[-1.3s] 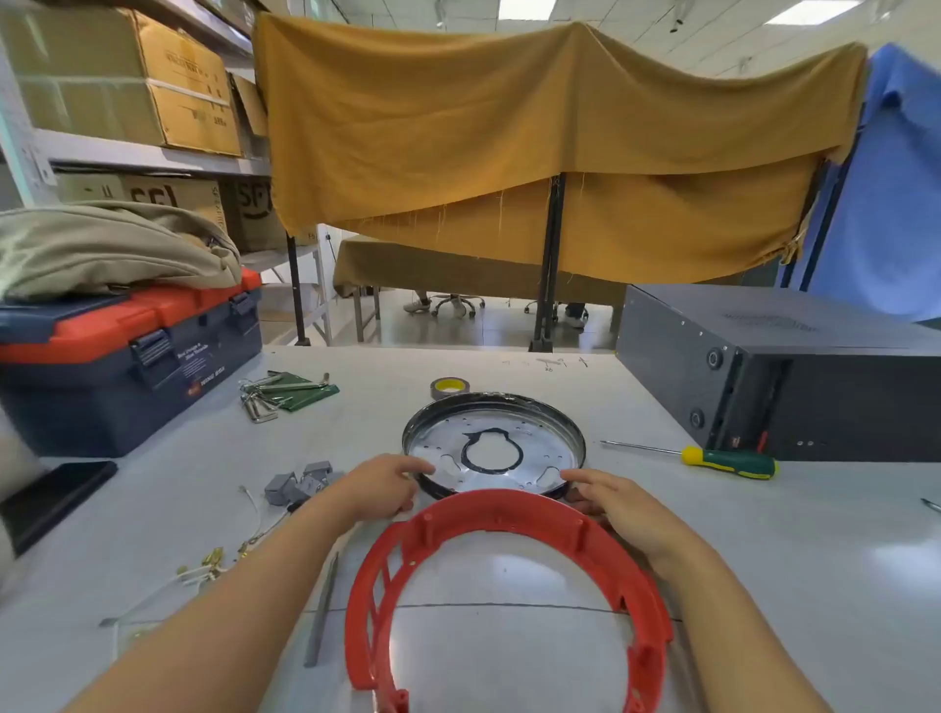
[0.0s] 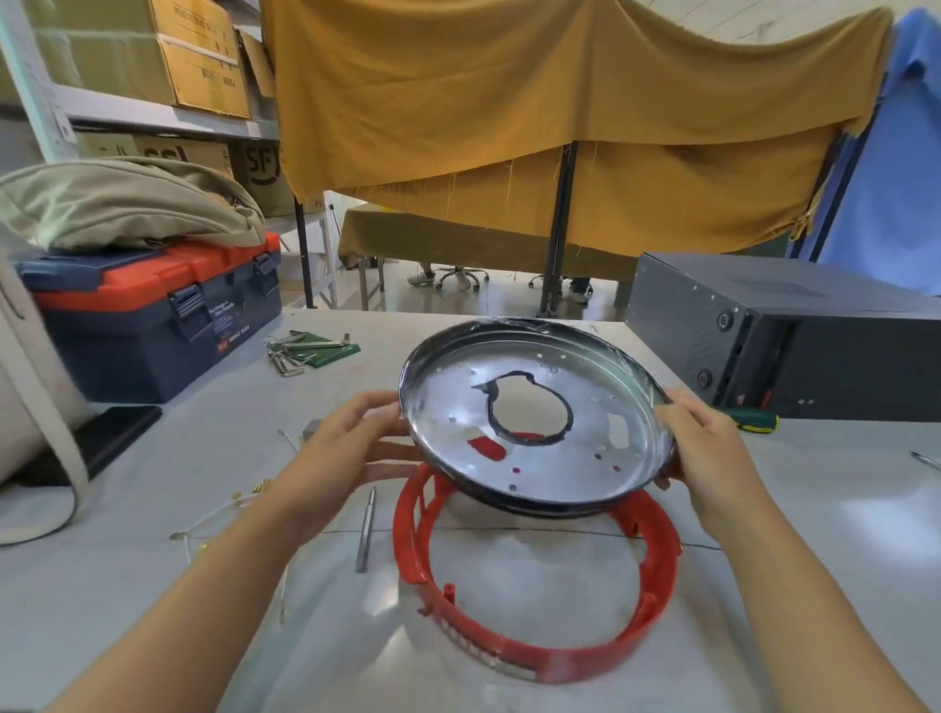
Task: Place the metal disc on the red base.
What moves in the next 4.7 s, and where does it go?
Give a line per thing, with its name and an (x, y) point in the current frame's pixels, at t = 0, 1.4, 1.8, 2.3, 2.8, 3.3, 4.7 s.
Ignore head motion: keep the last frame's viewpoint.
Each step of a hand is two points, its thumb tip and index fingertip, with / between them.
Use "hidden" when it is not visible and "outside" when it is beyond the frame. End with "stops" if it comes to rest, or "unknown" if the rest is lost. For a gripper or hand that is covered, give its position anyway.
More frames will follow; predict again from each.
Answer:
round metal disc with black rim: (535, 418) (533, 504) (556, 519) (556, 531) (553, 539) (558, 550) (544, 539)
left hand: (399, 404)/(417, 401) (414, 420)/(423, 438) (432, 429)/(450, 442) (423, 435)/(446, 440) (419, 435)/(434, 451) (419, 444)/(443, 454) (404, 517)/(417, 493)
right hand: (652, 417)/(632, 425) (615, 426)/(602, 416) (623, 435)/(601, 412) (620, 437)/(600, 415) (616, 439)/(599, 432) (606, 438)/(589, 434) (483, 541)/(513, 565)

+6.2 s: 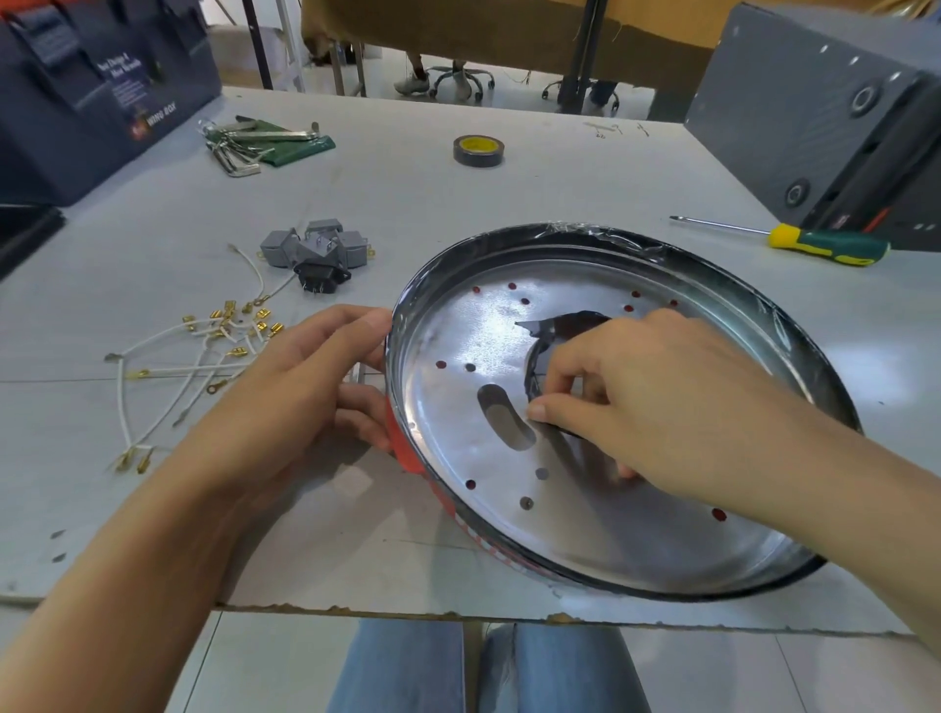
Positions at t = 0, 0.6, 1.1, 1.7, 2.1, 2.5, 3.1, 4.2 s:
round metal disc with black rim: (615, 409) (617, 408) (618, 406) (614, 374) (584, 364) (580, 377) (554, 387) (600, 381)
left hand: (397, 319)/(428, 325) (409, 330)/(428, 328) (410, 327)/(425, 318) (426, 306)/(432, 290) (403, 288)/(429, 276) (393, 283)/(427, 270) (373, 278)/(396, 264) (407, 297)/(431, 281)
right hand: (514, 392)/(562, 414) (517, 388)/(563, 417) (525, 389)/(553, 415) (549, 355)/(534, 334) (556, 398)/(559, 408) (571, 406)/(588, 425) (562, 406)/(579, 425) (576, 404)/(596, 417)

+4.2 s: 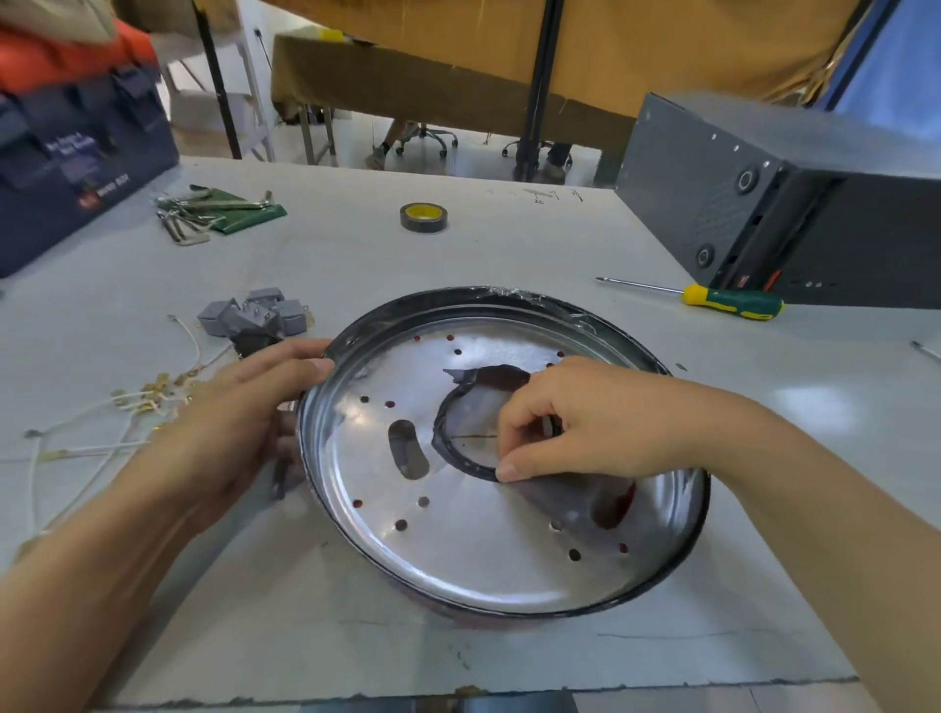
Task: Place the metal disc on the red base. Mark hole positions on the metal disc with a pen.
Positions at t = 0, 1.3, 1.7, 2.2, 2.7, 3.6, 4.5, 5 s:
round metal disc with black rim: (501, 448) (535, 447) stops
slim gray pen-like tool: (279, 473) (276, 404) (358, 359) (485, 402) (479, 412) (508, 450) (519, 430) (541, 430)
left hand: (332, 368)/(357, 350) (284, 398)/(282, 382) (367, 346)/(375, 343) (128, 390)/(146, 383) (232, 392)/(238, 395) (390, 422)/(386, 422) (419, 474)/(422, 470) (408, 483)/(422, 484)
right hand: (484, 470)/(508, 480) (478, 400)/(459, 402) (381, 362)/(322, 309) (427, 389)/(408, 425) (420, 431)/(400, 430) (451, 535)/(413, 458) (451, 493)/(427, 432) (490, 465)/(474, 453)

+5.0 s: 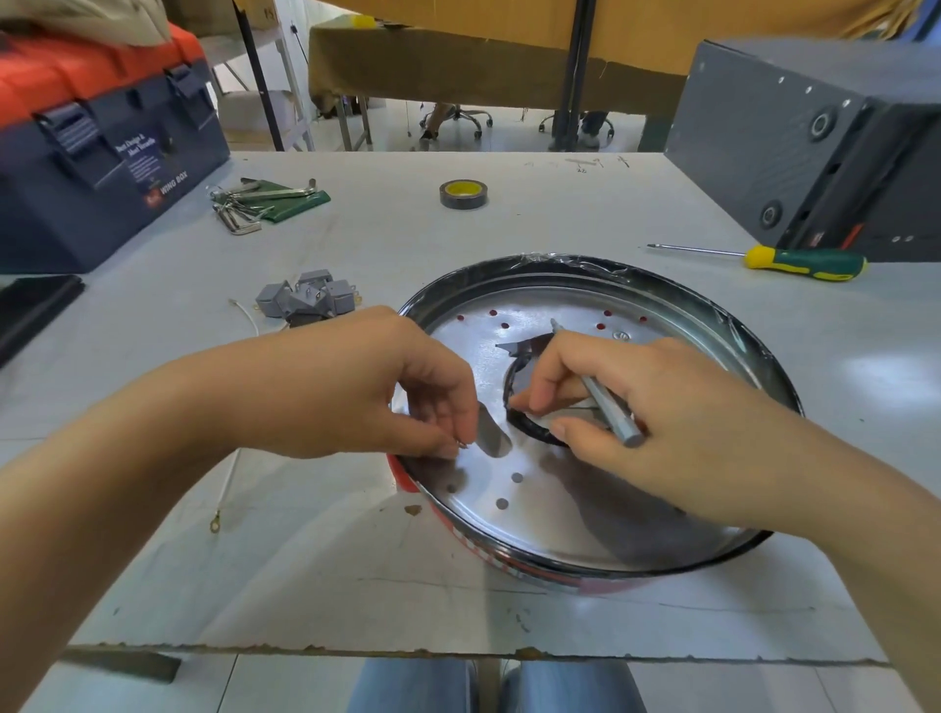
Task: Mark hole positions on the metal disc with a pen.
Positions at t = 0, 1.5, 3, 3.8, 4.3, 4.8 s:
slim gray pen-like tool: (600, 391) (601, 403) (602, 401) (568, 419) (539, 428) (514, 413)
small silver screw: (462, 444) (458, 481) hidden (462, 492) stops
left hand: (463, 449)/(477, 448) (463, 472)/(472, 480) (479, 488)/(479, 491) (469, 500)/(476, 491) (476, 499)/(482, 492) (472, 490)/(478, 483)
right hand: (547, 429)/(529, 417) (548, 446)/(533, 430) (543, 440)/(535, 434) (507, 422)/(535, 441) (477, 439)/(509, 451) (468, 454)/(493, 444)

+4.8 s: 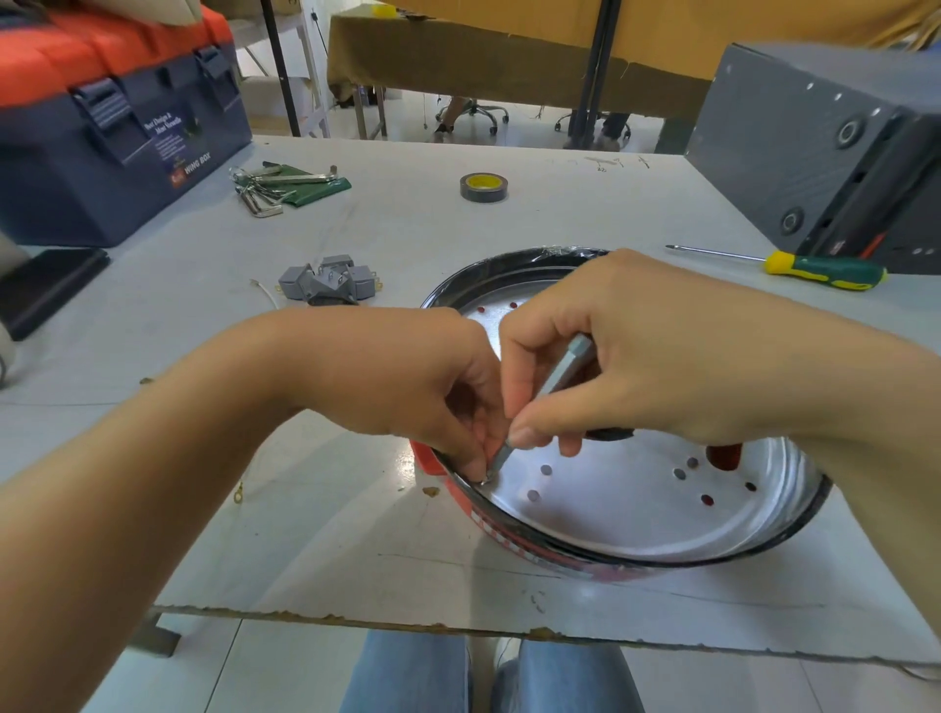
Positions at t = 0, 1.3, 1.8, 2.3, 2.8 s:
slim gray pen-like tool: (544, 397) (506, 411) (500, 417) (502, 406) (518, 410)
left hand: (494, 473)/(501, 466) (488, 504)/(496, 452) stops
right hand: (497, 434)/(522, 425) (444, 419)/(506, 411) (426, 403)/(523, 410) (447, 422)/(514, 423) (486, 430)/(518, 418)

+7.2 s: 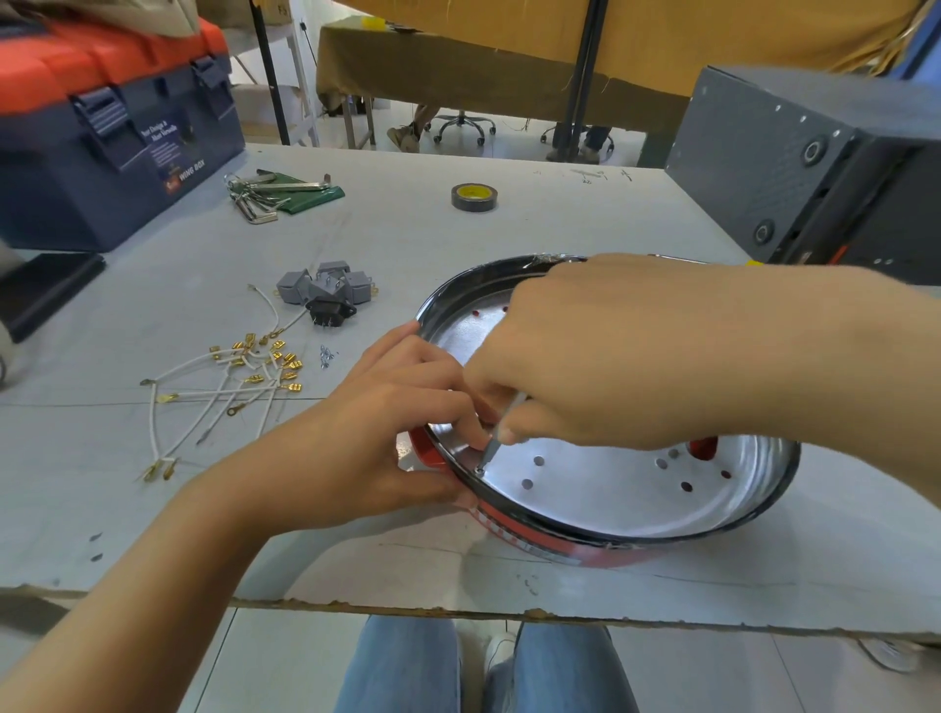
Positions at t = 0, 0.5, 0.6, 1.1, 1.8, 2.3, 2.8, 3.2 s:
round metal disc with black rim: (607, 400) (607, 400) (607, 400) (607, 400) (607, 400) (607, 400) (589, 399) (561, 367)
red plastic ring base: (585, 441) (585, 441) (585, 441) (585, 441) (585, 441) (585, 441) (567, 439) (550, 406)
slim gray pen-like tool: hidden hidden hidden (545, 341) (565, 374) (565, 393) (556, 380) (526, 341)
left hand: (487, 494)/(479, 459) (486, 491)/(482, 453) (483, 491)/(482, 453) (488, 494)/(490, 452) (313, 339)/(324, 333) (327, 354)/(330, 354) (309, 349)/(327, 332) (361, 325)/(376, 307)

